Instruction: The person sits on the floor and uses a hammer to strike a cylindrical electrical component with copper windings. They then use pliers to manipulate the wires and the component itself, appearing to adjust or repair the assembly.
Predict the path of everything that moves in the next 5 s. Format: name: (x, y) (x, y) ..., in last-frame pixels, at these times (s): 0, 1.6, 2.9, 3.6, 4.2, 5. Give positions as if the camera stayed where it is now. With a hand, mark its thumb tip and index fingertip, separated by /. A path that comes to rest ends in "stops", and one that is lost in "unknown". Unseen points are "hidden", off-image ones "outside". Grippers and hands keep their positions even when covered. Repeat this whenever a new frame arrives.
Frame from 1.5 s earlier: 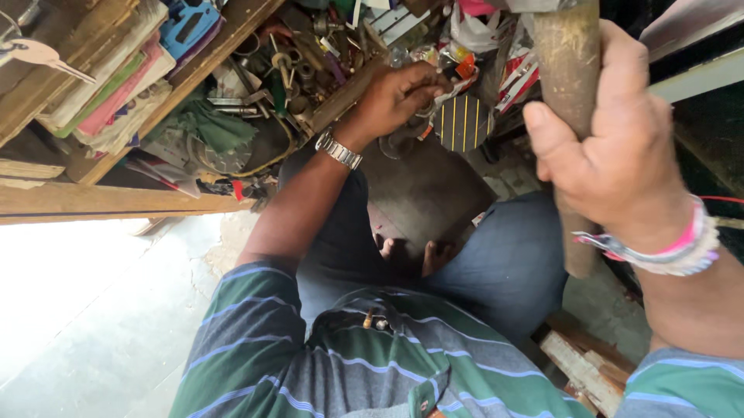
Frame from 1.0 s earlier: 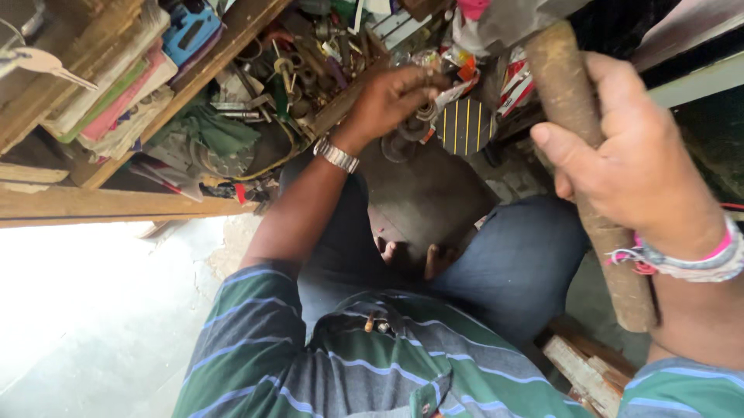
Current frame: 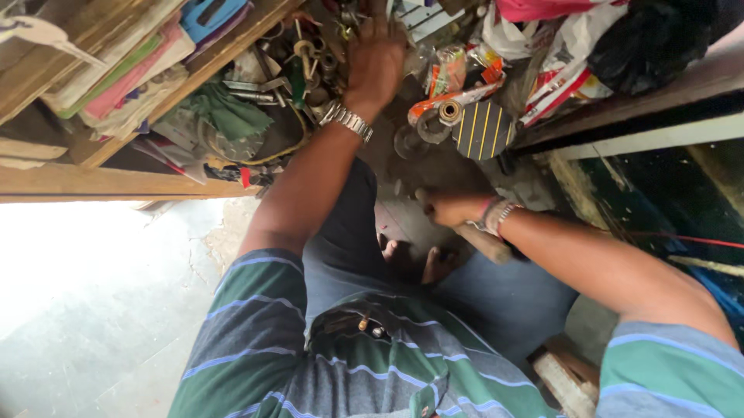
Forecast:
wooden-handled hammer: (467, 230) (424, 234) stops
hollow metal shaft: (448, 115) (445, 100) (458, 93) (504, 36) (507, 53) hidden
left hand: (395, 49)/(396, 25) outside (433, 77)/(433, 68) unknown
right hand: (436, 219)/(430, 214) (427, 126)/(438, 95) (482, 94)/(479, 80) (534, 64)/(531, 62) (527, 71)/(523, 65) (390, 68)/(390, 50)

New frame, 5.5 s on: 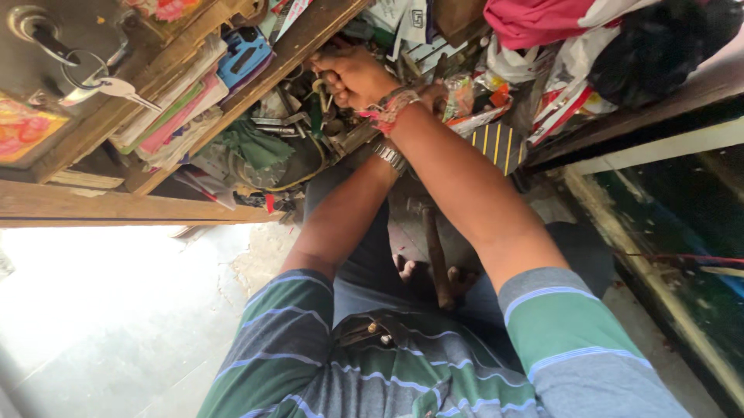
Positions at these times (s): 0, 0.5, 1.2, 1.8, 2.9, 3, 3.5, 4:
flat metal file: hidden (391, 76) (441, 145) (455, 147) (438, 154) (449, 142) (441, 151) (451, 139)
left hand: (435, 108)/(435, 108) (439, 166)/(439, 180) (430, 188)/(433, 186) (429, 187)/(434, 193) (431, 186)/(429, 193) (427, 185)/(431, 192) stops
right hand: (313, 57)/(318, 71) (416, 104)/(417, 105) (491, 172)/(493, 157) (489, 169)/(499, 159) (488, 173)/(491, 167) (487, 168)/(498, 162) (483, 174)/(490, 166) (480, 166)/(493, 160)

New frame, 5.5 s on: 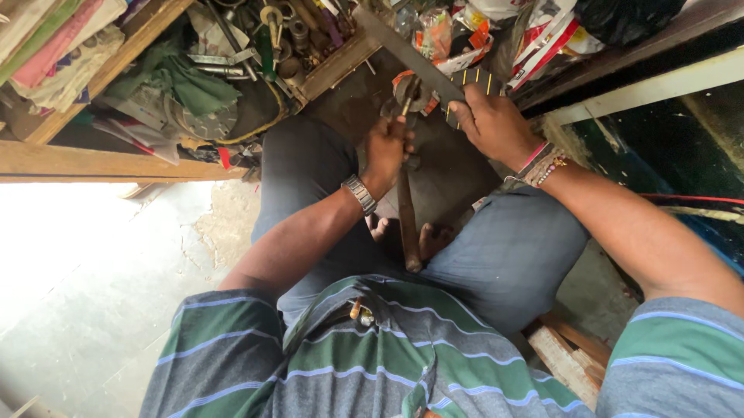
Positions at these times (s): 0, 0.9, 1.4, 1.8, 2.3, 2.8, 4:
flat metal file: (413, 58) (420, 51) (420, 63) (407, 94) (421, 54) (410, 93) (419, 72)

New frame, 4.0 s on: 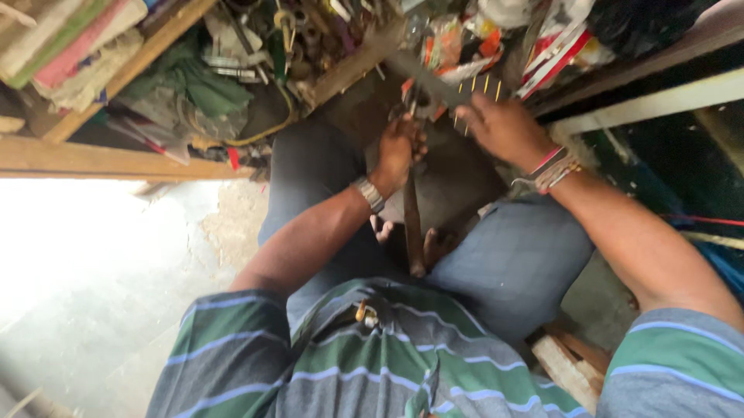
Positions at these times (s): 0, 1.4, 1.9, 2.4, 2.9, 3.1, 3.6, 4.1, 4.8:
hollow metal shaft: (412, 111) (417, 121) (415, 123) (418, 123) stops
flat metal file: (428, 79) (428, 95) (428, 103) (430, 106) (432, 92) (428, 96) (426, 101) (429, 91) (425, 100)
left hand: (411, 120)/(417, 123) (425, 132)/(419, 137) (424, 131)/(425, 142) (426, 131)/(427, 135) (417, 133)/(423, 137) (419, 134)/(423, 135) (430, 131)/(429, 135) (435, 127)/(424, 133) (433, 131)/(415, 135)
right hand: (459, 112)/(478, 113) (482, 125)/(485, 117) (479, 125)/(489, 122) (478, 129)/(487, 113) (477, 123)/(490, 115) stops

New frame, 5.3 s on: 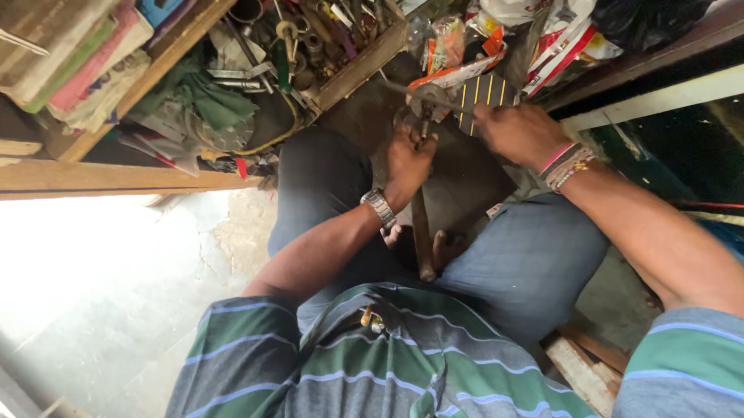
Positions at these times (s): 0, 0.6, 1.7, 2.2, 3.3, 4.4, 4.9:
hollow metal shaft: (424, 125) (423, 121) (432, 130) (442, 125) outside outside (504, 12)
flat metal file: (432, 100) outside (375, 12) hidden (403, 9) hidden hidden
left hand: (433, 134)/(417, 140) (439, 123)/(422, 122) (444, 127)/(435, 126) (448, 128)/(442, 123) (452, 84)/(470, 67) unknown
right hand: (479, 123)/(488, 118) (465, 57)/(470, 21) (427, 37)/(425, 6) outside (544, 9)/(550, 5) (516, 19)/(528, 15) (498, 22)/(510, 15)

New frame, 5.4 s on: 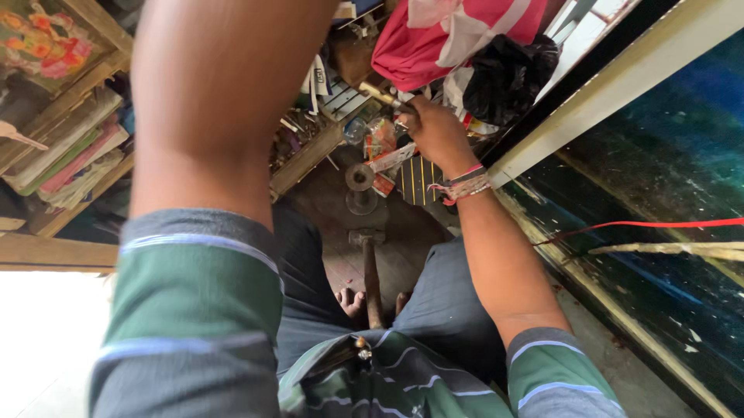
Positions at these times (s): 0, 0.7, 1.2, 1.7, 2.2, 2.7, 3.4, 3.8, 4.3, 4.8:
hollow metal shaft: (388, 100) (373, 116) (373, 128) (369, 128) (356, 114) (364, 121) (371, 132) (387, 128) (370, 135) (384, 114)
round stator with copper windings: hidden (332, 106) (342, 105) (379, 132) (370, 127) (371, 125) (373, 126) (384, 113) (375, 114) (392, 106)
right hand: (405, 117)/(410, 105) (385, 130)/(390, 120) (378, 141)/(383, 129) (388, 152)/(382, 132) (375, 151)/(371, 136) (386, 139)/(376, 124) (395, 110)/(376, 112) (410, 99)/(393, 96) (401, 104)/(387, 100) (420, 95)/(403, 88)

